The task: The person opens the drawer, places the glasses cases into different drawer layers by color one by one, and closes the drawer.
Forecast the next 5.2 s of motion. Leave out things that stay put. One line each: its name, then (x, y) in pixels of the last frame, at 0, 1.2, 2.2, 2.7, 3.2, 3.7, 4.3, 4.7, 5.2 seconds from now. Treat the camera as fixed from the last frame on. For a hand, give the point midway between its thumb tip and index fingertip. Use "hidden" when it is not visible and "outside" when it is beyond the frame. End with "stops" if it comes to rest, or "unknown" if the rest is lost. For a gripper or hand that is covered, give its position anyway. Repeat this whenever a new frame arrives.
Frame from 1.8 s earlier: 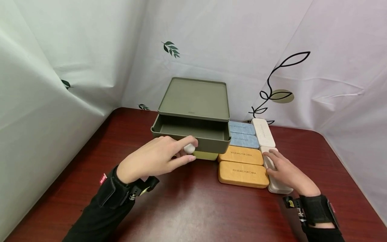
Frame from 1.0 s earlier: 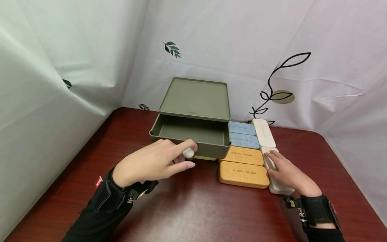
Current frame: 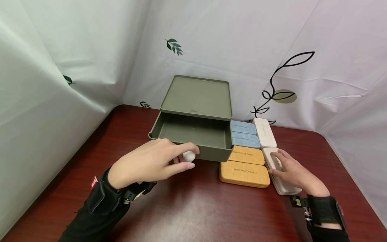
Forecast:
olive green drawer with white knob: (192, 137) (191, 140) (191, 144) (190, 146) (188, 149) (187, 151) stops
beige glasses case: (281, 171) hidden (281, 171) (281, 171) (282, 171) (281, 172) (282, 172) (286, 169) (282, 153)
left hand: (191, 164) (190, 170) (190, 182) (187, 190) (183, 199) (180, 203) stops

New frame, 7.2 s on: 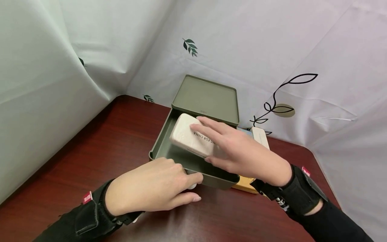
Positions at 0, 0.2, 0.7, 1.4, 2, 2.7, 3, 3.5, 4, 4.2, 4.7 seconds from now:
olive green drawer with white knob: (193, 158) (194, 163) (196, 167) (195, 169) (195, 170) (195, 170) (193, 165) (192, 156) (192, 152) stops
beige glasses case: (200, 138) (198, 143) (194, 147) (193, 151) (192, 150) (192, 149) (193, 148) (196, 137) (196, 133) (196, 130) (198, 126)
right hand: (198, 145) (194, 149) (187, 151) (187, 156) (187, 156) (186, 156) (187, 151) (192, 144) (196, 140) (198, 137) (201, 134)

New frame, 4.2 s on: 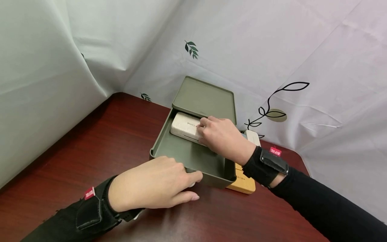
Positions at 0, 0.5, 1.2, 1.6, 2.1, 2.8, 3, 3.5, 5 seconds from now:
white glasses case: (253, 138) (253, 138) (253, 138) (253, 138) (253, 138) (253, 138) (253, 138) (253, 138) (263, 147)
right hand: (199, 138) (201, 134) (201, 130) (211, 127) (242, 138) (273, 141) (272, 144) (261, 149) (257, 161)

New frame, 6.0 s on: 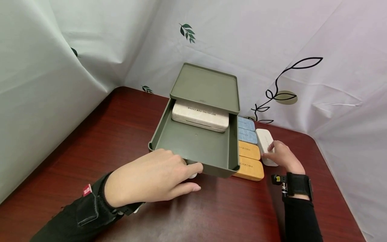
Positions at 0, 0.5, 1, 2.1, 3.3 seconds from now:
white glasses case: (266, 147) (266, 147) (270, 140) (279, 113) (242, 102)
right hand: (265, 155) (266, 154) (272, 147) (281, 127) (262, 123)

